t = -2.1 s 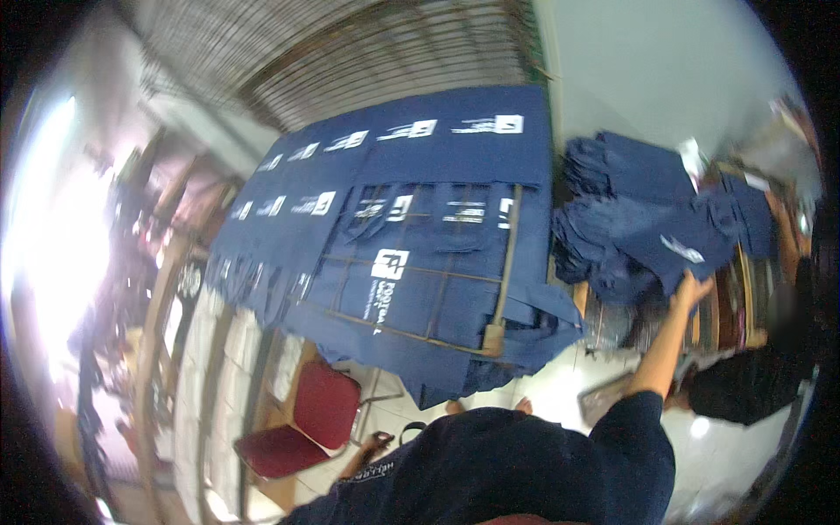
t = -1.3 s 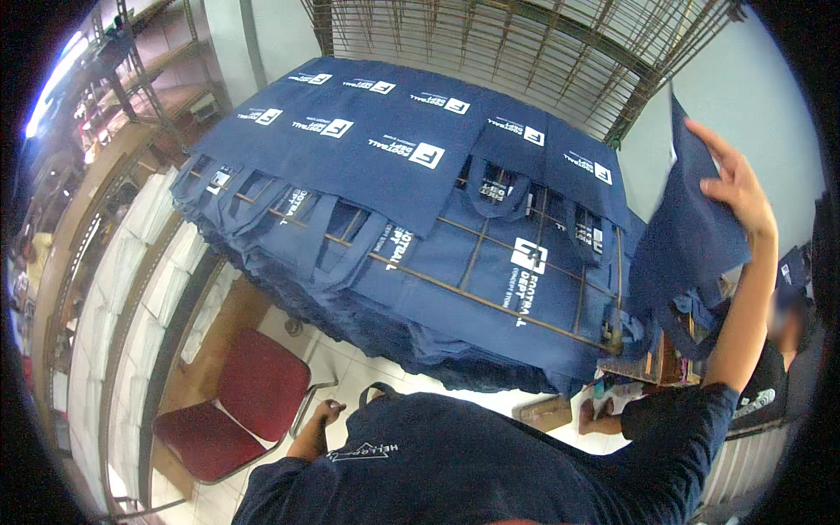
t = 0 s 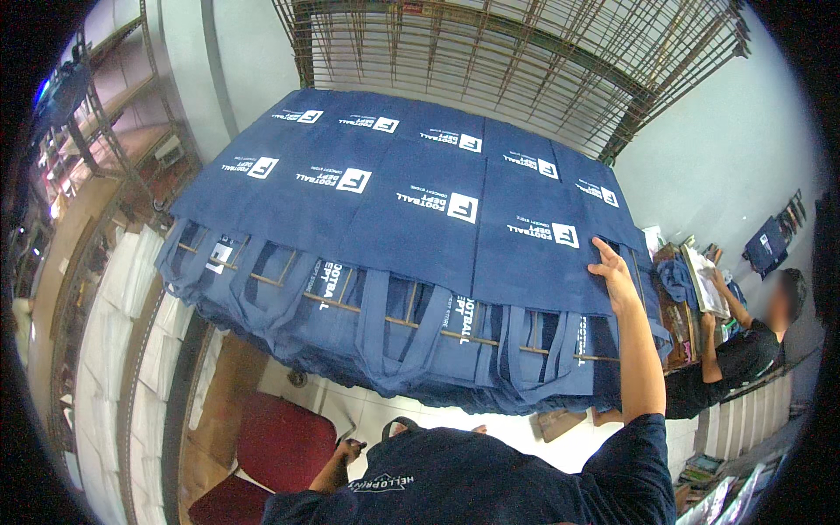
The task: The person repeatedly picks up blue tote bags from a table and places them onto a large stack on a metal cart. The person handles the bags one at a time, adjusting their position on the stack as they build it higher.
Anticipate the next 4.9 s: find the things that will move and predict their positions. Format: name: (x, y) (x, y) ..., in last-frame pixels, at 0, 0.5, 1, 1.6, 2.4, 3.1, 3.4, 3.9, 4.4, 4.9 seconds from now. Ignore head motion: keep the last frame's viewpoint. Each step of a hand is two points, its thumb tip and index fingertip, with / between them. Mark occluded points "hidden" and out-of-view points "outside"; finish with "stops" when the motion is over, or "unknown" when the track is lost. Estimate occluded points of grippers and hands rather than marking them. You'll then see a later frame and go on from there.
navy tote bag with white logo: hidden hidden hidden hidden hidden (641, 292) (642, 293) (644, 294) (713, 324) (752, 322)
left hand: (366, 442)/(362, 448) (363, 441)/(360, 443) (360, 439)/(360, 444) (360, 439)/(357, 443) (400, 454)/(402, 454) (396, 492)/(388, 493) (415, 492)/(402, 496) (440, 426)/(424, 420) (581, 338)/(563, 294) (594, 350)/(581, 296)
right hand: (591, 271)/(591, 239) (589, 273)/(594, 244) (583, 268)/(589, 243) (623, 294)/(642, 262) (654, 336)/(641, 337) (620, 306)/(630, 319) (630, 308)/(629, 311) (665, 308)/(674, 304) (719, 328)/(726, 309) (749, 321)/(749, 275)

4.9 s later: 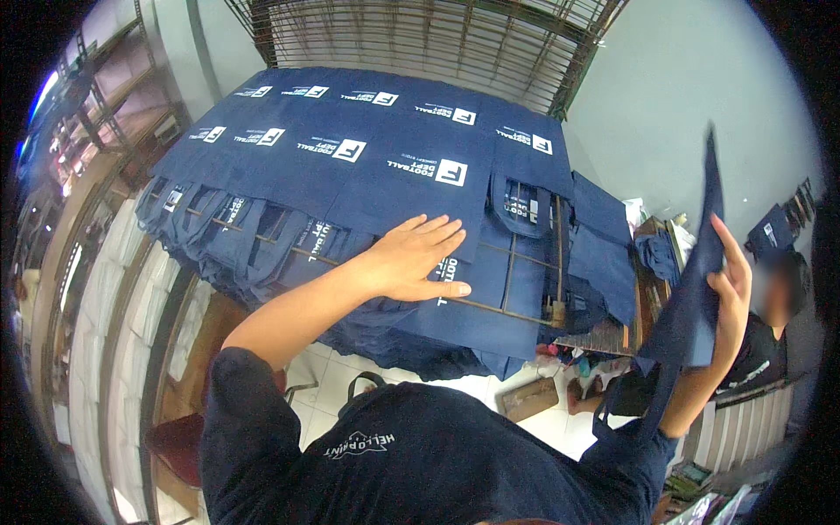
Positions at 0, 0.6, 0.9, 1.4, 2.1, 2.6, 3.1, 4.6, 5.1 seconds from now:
navy tote bag with white logo: (696, 269) (554, 179) (532, 231) (530, 223) (524, 221) stops
navy tote bag with white logo: hidden hidden hidden hidden hidden hidden (610, 277) (674, 155) (270, 133)
left hand: (461, 292)/(456, 232) (229, 317)/(229, 304) (289, 382)/(287, 382) (312, 404)/(312, 410) (318, 409)/(316, 412) (322, 414)/(321, 414) (284, 409)/(283, 410) (673, 101)/(660, 91) (165, 88)/(171, 87)
right hand: (713, 284)/(713, 221) (634, 229)/(634, 182) (586, 247)/(582, 213) (581, 242)/(576, 212) (572, 243)/(570, 215) (615, 253)/(626, 244) (585, 291)/(583, 301) (667, 324)/(647, 281) (413, 160)/(434, 128)

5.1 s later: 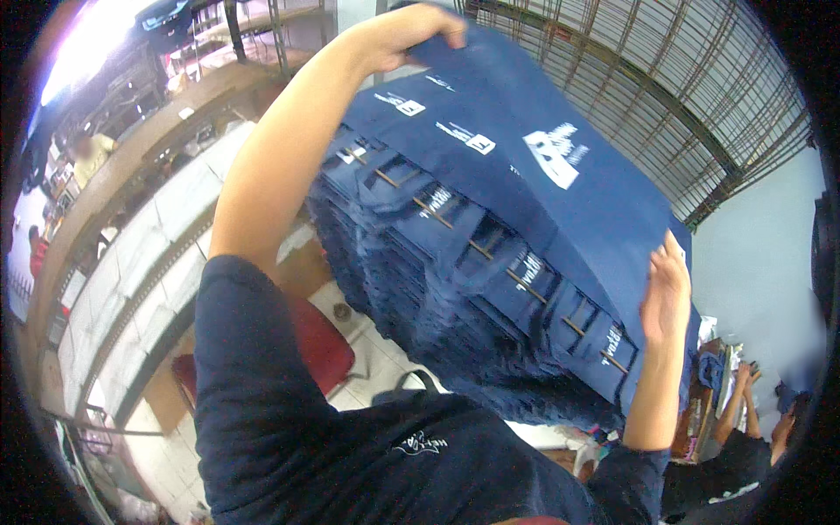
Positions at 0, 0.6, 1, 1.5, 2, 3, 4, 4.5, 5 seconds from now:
navy tote bag with white logo: (558, 164) (357, 140) (356, 149) (356, 148) (355, 140) stops
navy tote bag with white logo: hidden hidden hidden hidden hidden (683, 378) (703, 363) hidden hidden
left hand: (464, 43)/(465, 45) (287, 111)/(286, 107) (289, 124)/(292, 120) (290, 125)/(292, 121) (240, 176)/(230, 173) (312, 170)/(303, 165) (319, 216)/(299, 214) (323, 165)/(321, 169) (341, 184)/(333, 172)
right hand: (657, 255)/(659, 229) (410, 160)/(441, 141) (413, 168)/(420, 161) (413, 169)/(416, 167) (649, 226)/(650, 214) (653, 395)/(655, 397) (726, 368)/(731, 366) unknown

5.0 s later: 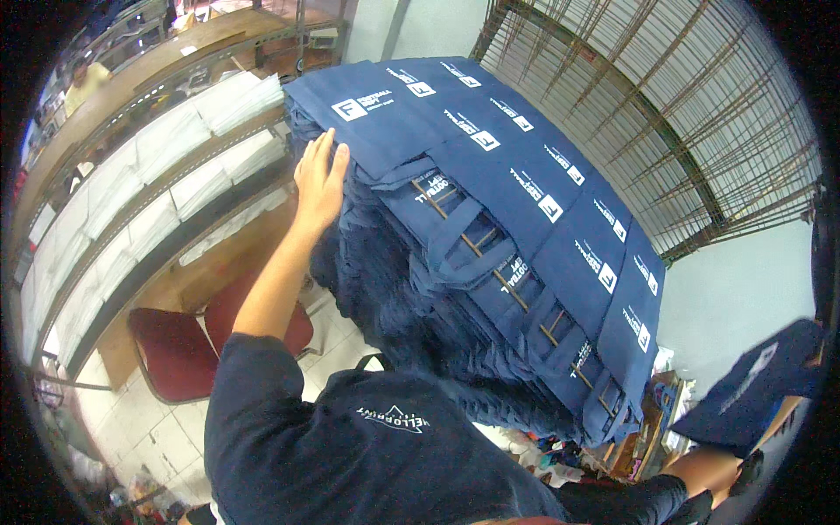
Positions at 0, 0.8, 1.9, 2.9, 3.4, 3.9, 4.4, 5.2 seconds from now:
navy tote bag with white logo: hidden (632, 135) (442, 186) (443, 178) stops
navy tote bag with white logo: hidden hidden hidden hidden (653, 403) (636, 402) (651, 389) (743, 394)
left hand: (344, 151)/(336, 137) (450, 102)/(463, 104) (356, 146)/(348, 139) (291, 147)/(274, 133) (311, 358)/(305, 356) (264, 362)/(259, 360) (233, 335)/(215, 324) (698, 349)/(685, 371)

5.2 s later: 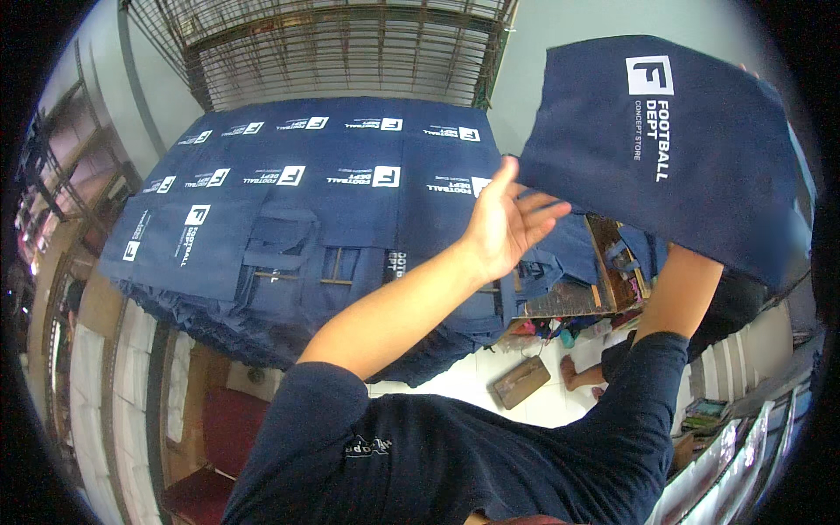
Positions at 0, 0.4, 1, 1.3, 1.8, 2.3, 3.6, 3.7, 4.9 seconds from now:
navy tote bag with white logo: (663, 144) (627, 169) (308, 175) (297, 253) (294, 247) (292, 247) (280, 249) (280, 247) (278, 242)
left hand: (513, 153)/(543, 184) outside/(550, 8) (174, 187)/(176, 160) (209, 284)/(201, 264) (209, 280)/(204, 274) (210, 283)/(205, 278) (199, 280)/(189, 269) (199, 279)/(187, 266) (310, 403)/(307, 402)
right hand: (744, 106)/(752, 103) (615, 302)/(607, 246) (502, 233)/(496, 216) (462, 233)/(460, 222) (454, 222)/(457, 208) (456, 235)/(475, 211) (451, 256)/(463, 234) (454, 254)/(467, 234) (570, 323)/(568, 325)

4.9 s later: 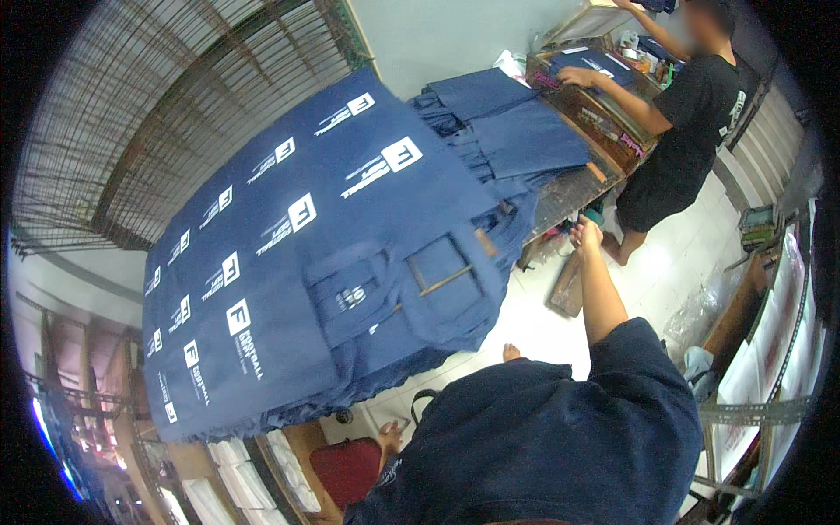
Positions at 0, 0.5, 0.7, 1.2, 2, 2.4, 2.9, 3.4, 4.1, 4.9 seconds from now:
navy tote bag with white logo: (591, 68) (591, 68) (530, 152) (560, 125) (616, 100) (635, 124) (479, 43) (361, 291) (349, 293) (339, 304)
left hand: (396, 421)/(394, 421) (413, 461)/(411, 465) (416, 472)/(412, 477) (230, 462)/(211, 461) (478, 106)/(480, 99) outside (93, 174)/(141, 65) (297, 374)/(276, 359) (292, 377)/(283, 373) (289, 379)/(280, 375)
right hand: (581, 215)/(580, 218) (605, 170)/(575, 166) (547, 181)/(557, 174) (586, 111)/(547, 82) (749, 92)/(731, 36) (696, 431)/(622, 406) (622, 169)/(602, 137) (501, 222)/(490, 199) (495, 219)/(495, 186) (506, 229)/(542, 166)

